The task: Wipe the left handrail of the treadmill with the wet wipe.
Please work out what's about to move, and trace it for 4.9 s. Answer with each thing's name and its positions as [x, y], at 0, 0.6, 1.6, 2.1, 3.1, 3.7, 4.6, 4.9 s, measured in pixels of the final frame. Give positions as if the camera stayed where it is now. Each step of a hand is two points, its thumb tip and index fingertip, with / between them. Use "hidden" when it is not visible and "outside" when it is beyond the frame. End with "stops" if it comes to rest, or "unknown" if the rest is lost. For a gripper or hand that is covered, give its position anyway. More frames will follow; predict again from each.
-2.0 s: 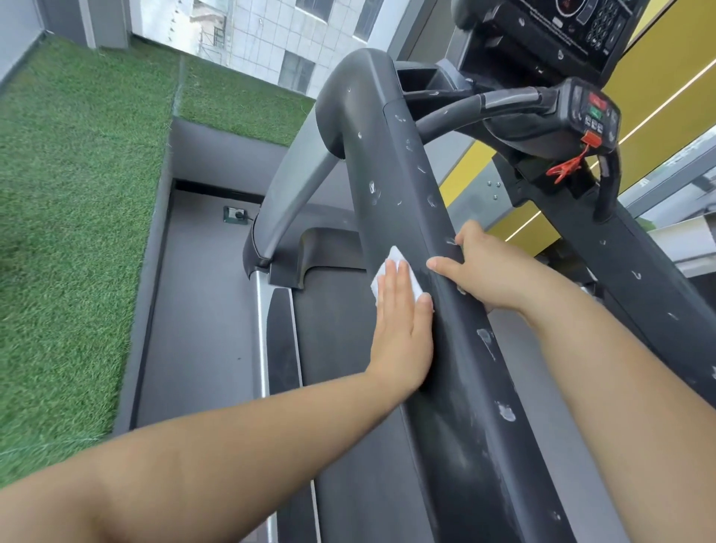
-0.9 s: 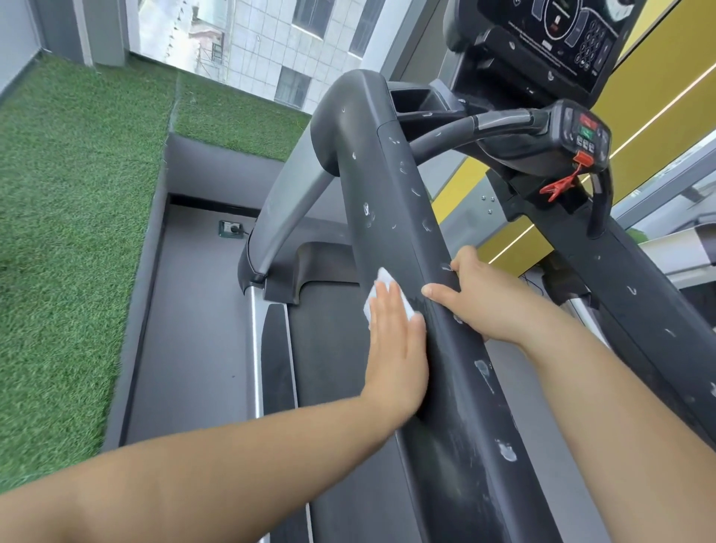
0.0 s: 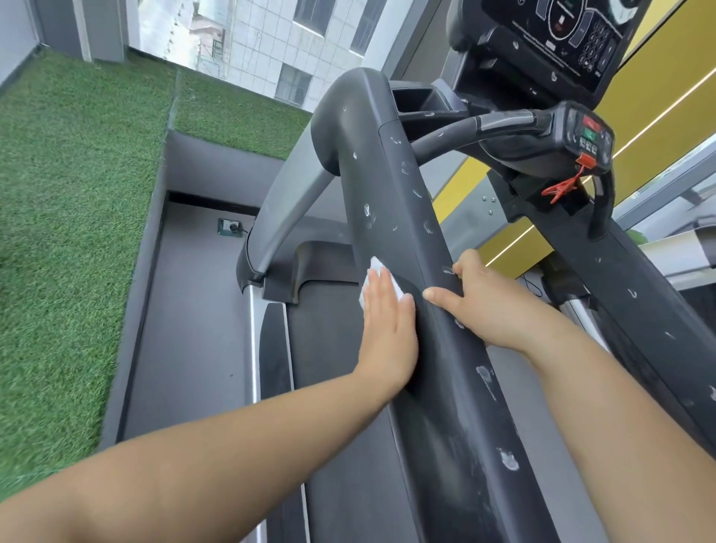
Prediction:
white wet wipe: [379, 280] [372, 280] [362, 280] [385, 261] [386, 218] [390, 249] [378, 210] [379, 227]
left hand: [405, 292]/[383, 258] [392, 287]/[373, 258] [383, 279]/[358, 258] [412, 290]/[389, 250] [409, 240]/[397, 208] [406, 279]/[398, 239] [398, 233]/[386, 200] [400, 255]/[385, 219]
right hand: [423, 285]/[451, 272] [420, 286]/[449, 276] [412, 239]/[443, 238] [413, 239]/[443, 238] [416, 238]/[440, 237] [414, 241]/[439, 240] [397, 213]/[417, 215] [397, 213]/[418, 216]

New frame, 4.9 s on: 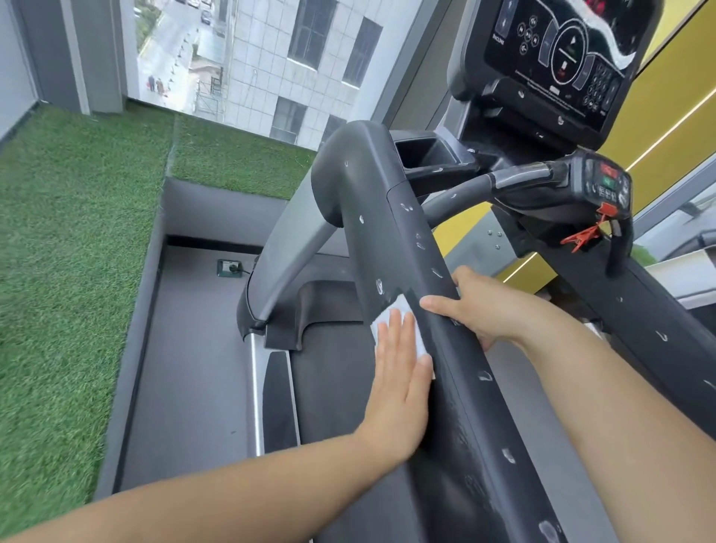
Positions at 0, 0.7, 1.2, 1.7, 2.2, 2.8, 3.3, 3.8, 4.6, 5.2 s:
white wet wipe: [398, 319] [385, 326] [376, 313] [376, 321] [371, 284] [389, 297] [383, 270] [383, 275] [385, 267] [394, 296]
left hand: [424, 353]/[405, 309] [408, 341]/[384, 303] [389, 318]/[366, 293] [392, 321]/[373, 295] [385, 291]/[363, 267] [414, 321]/[391, 279] [410, 294]/[391, 256] [412, 295]/[390, 260] [415, 291]/[396, 251] [431, 333]/[407, 289]
right hand: [416, 297]/[438, 295] [415, 296]/[439, 295] [416, 298]/[443, 298] [417, 298]/[441, 297] [416, 295]/[445, 298] [418, 295]/[443, 296] [419, 295]/[444, 295] [419, 294]/[444, 295] [440, 255]/[448, 279] [417, 246]/[436, 254]

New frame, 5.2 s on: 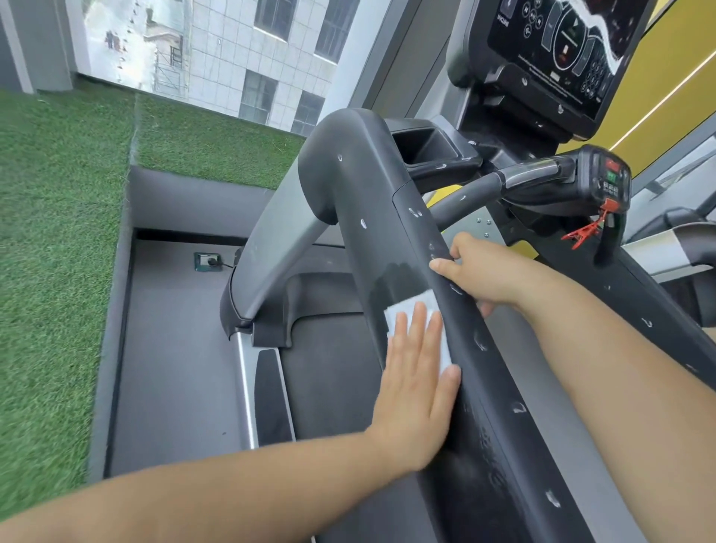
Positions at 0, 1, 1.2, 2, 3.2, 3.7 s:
white wet wipe: [415, 320] [379, 297] [365, 265] [364, 247] [382, 236] [374, 253]
left hand: [461, 364]/[427, 310] [402, 306]/[375, 279] [380, 270]/[360, 250] [379, 253]/[358, 231] [414, 262]/[397, 224] [406, 277]/[384, 246]
right hand: [432, 258]/[451, 266] [406, 246]/[443, 243] [406, 245]/[443, 243] [405, 244]/[440, 243] [402, 192]/[435, 200] [394, 206]/[427, 209]

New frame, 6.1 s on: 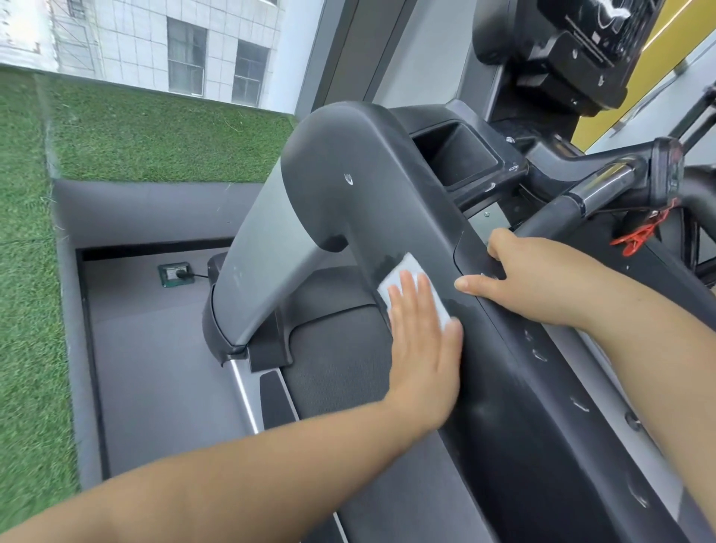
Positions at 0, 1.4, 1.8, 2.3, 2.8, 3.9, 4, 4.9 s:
white wet wipe: [409, 282] [434, 286] [470, 332] [409, 263] [385, 253] [367, 197] [382, 209] [405, 220]
left hand: [449, 312]/[408, 268] [476, 327]/[441, 273] [506, 375]/[472, 314] [445, 284]/[411, 245] [417, 270]/[384, 233] [397, 212]/[368, 181] [426, 238]/[394, 201] [432, 260]/[428, 210]
right hand: [453, 275]/[493, 261] [466, 257]/[497, 266] [475, 260]/[488, 249] [458, 242]/[495, 257] [406, 207]/[433, 181] [407, 201]/[426, 179] [412, 191]/[433, 199] [427, 167]/[458, 193]

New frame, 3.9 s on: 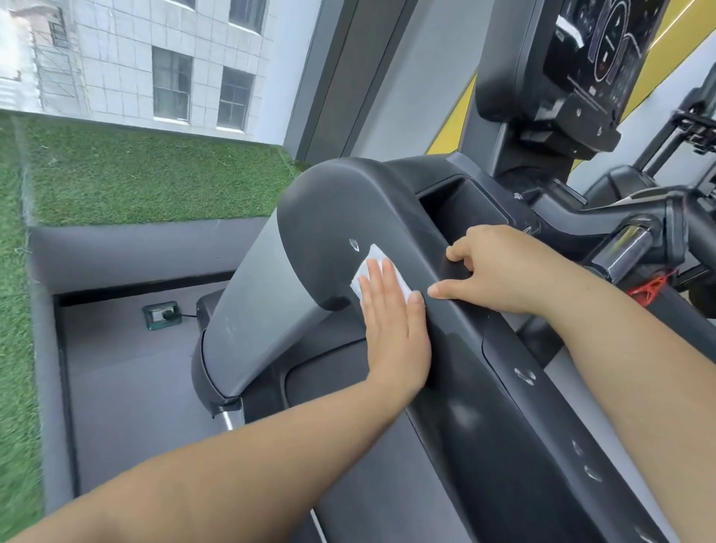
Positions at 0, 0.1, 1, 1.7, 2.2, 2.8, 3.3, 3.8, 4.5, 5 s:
white wet wipe: [378, 272] [399, 293] [425, 306] [374, 276] [362, 261] [338, 235] [365, 234] [381, 235] [362, 186] [383, 187]
left hand: [411, 288]/[379, 254] [451, 328]/[411, 284] [458, 353]/[450, 295] [410, 293]/[374, 258] [396, 280]/[372, 249] [366, 240]/[350, 230] [401, 260]/[379, 222] [414, 266]/[394, 224] [387, 203]/[377, 173] [406, 203]/[405, 192]
right hand: [423, 280]/[439, 250] [429, 269]/[449, 272] [444, 243]/[479, 273] [393, 220]/[417, 223] [394, 222]/[423, 227] [394, 218]/[416, 201] [395, 221]/[418, 207] [411, 205]/[419, 224] [463, 227]/[449, 199] [522, 256]/[513, 246]

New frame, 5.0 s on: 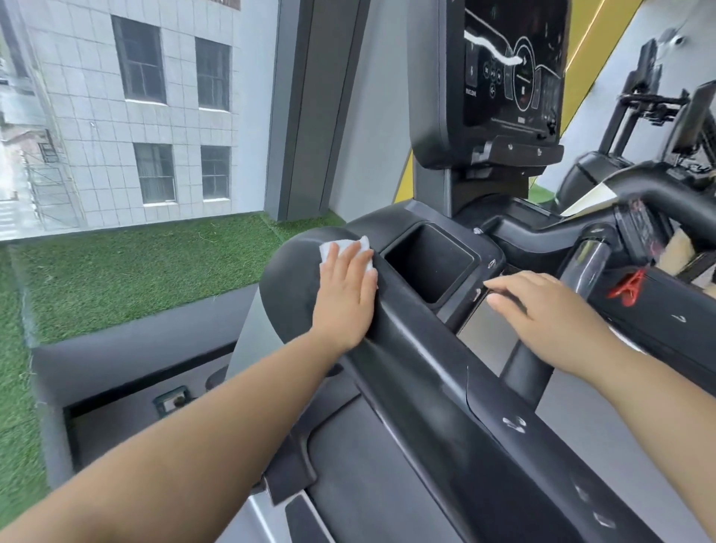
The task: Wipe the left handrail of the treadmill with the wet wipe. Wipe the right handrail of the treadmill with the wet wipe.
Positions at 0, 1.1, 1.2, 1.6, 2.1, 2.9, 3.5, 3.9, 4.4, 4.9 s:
white wet wipe: [346, 254] [420, 322] [411, 300] [446, 339] [444, 345] [479, 410] [578, 453] [535, 447] [562, 424] [523, 456]
left hand: [369, 267]/[369, 252] [438, 348]/[440, 325] [417, 321]/[430, 307] [443, 357]/[460, 346] [449, 359]/[465, 343] [477, 426]/[496, 387] [554, 427]/[565, 446] [461, 372]/[454, 381] [453, 355]/[457, 345] [447, 359]/[455, 345]
right hand: [488, 294]/[480, 283] [487, 302]/[477, 300] [488, 303]/[476, 302] [492, 305]/[477, 301] [501, 309]/[475, 305] [506, 303]/[483, 320] [560, 397]/[553, 398] [507, 379]/[491, 371] [550, 407]/[531, 391] [530, 493]/[512, 458]

